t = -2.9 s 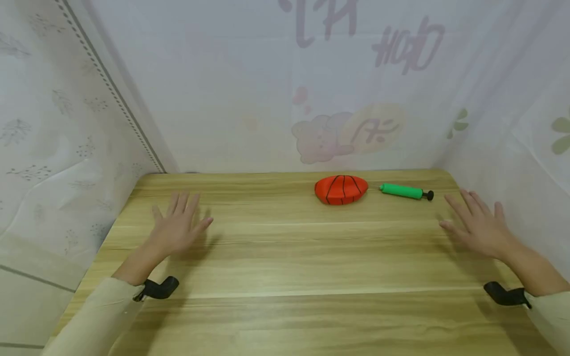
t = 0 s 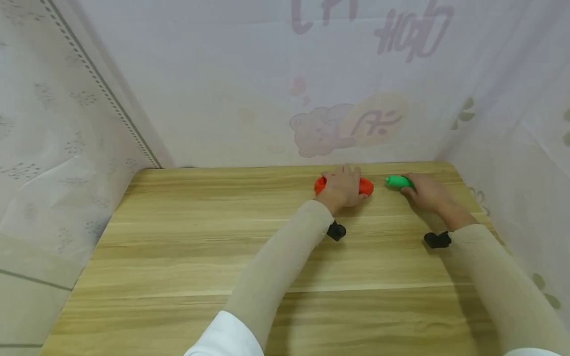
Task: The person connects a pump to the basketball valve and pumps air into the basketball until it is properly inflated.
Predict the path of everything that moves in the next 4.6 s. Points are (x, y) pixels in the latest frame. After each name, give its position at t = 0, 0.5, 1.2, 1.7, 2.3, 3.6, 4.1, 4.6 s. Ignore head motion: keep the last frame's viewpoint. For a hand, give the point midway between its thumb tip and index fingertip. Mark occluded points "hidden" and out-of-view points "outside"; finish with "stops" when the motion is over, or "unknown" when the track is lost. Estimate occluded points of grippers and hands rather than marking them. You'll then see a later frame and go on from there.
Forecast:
small orange basketball: (344, 186) (344, 193) (332, 187) (314, 190) (299, 199) (287, 213) (287, 216) (288, 219)
green hand pump: (409, 183) (417, 182) (419, 186) (408, 192) (386, 202) (361, 218) (357, 220) (357, 221)
left hand: (357, 184) (358, 192) (348, 185) (334, 190) (319, 204) (308, 219) (309, 221) (311, 224)
right hand: (396, 183) (407, 182) (406, 186) (396, 191) (372, 202) (349, 220) (347, 224) (345, 225)

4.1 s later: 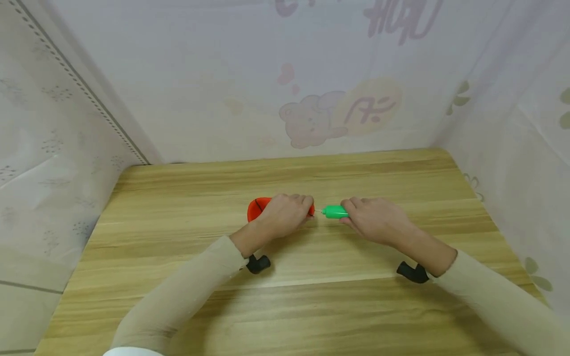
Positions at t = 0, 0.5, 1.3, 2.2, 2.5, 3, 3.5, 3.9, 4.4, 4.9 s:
small orange basketball: (279, 211) (280, 213) (279, 218) (280, 217) (280, 218) (279, 214) (275, 205) (265, 191) (253, 180) (251, 178)
green hand pump: (350, 213) (349, 213) (346, 220) (342, 220) (343, 223) (343, 222) (337, 220) (327, 208) (312, 200) (301, 202)
left hand: (302, 215) (303, 218) (305, 222) (306, 222) (306, 221) (308, 221) (300, 214) (290, 199) (277, 188) (272, 189)
right hand: (340, 217) (338, 218) (332, 226) (326, 226) (327, 228) (328, 227) (328, 220) (327, 209) (327, 208) (319, 229)

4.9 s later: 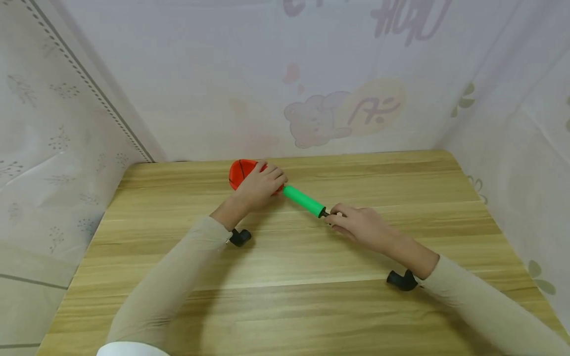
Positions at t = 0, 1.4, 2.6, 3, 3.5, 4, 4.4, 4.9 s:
left hand: (276, 188) (317, 215) (311, 216) stops
right hand: (323, 228) (321, 233) (322, 234) (336, 241) (354, 252) (353, 245) (335, 235) (327, 228)

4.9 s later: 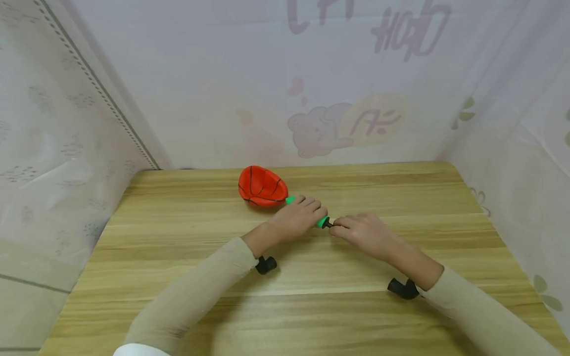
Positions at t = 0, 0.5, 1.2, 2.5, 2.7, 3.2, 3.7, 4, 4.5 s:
right hand: (328, 236) (350, 252) (353, 252) (350, 249) (357, 254) (359, 255) (332, 241) (326, 236) (334, 242)

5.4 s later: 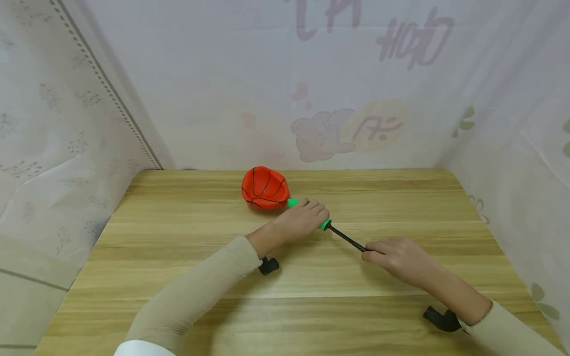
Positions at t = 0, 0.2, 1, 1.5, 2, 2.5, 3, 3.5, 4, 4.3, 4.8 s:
right hand: (361, 259) (351, 252) (333, 239) (360, 256) (360, 257) (337, 242) (331, 237) (358, 256) (362, 257) (346, 247) (327, 236)

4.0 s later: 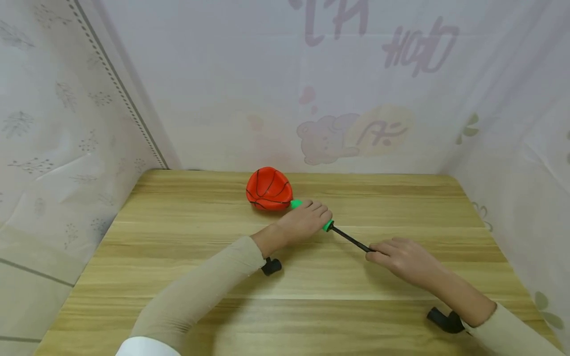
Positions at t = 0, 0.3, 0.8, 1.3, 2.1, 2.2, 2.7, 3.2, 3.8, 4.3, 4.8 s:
right hand: (365, 259) (349, 249) (330, 237) (355, 256) (350, 252) (345, 249) (331, 239) (344, 248) (365, 261) (346, 247) (331, 237)

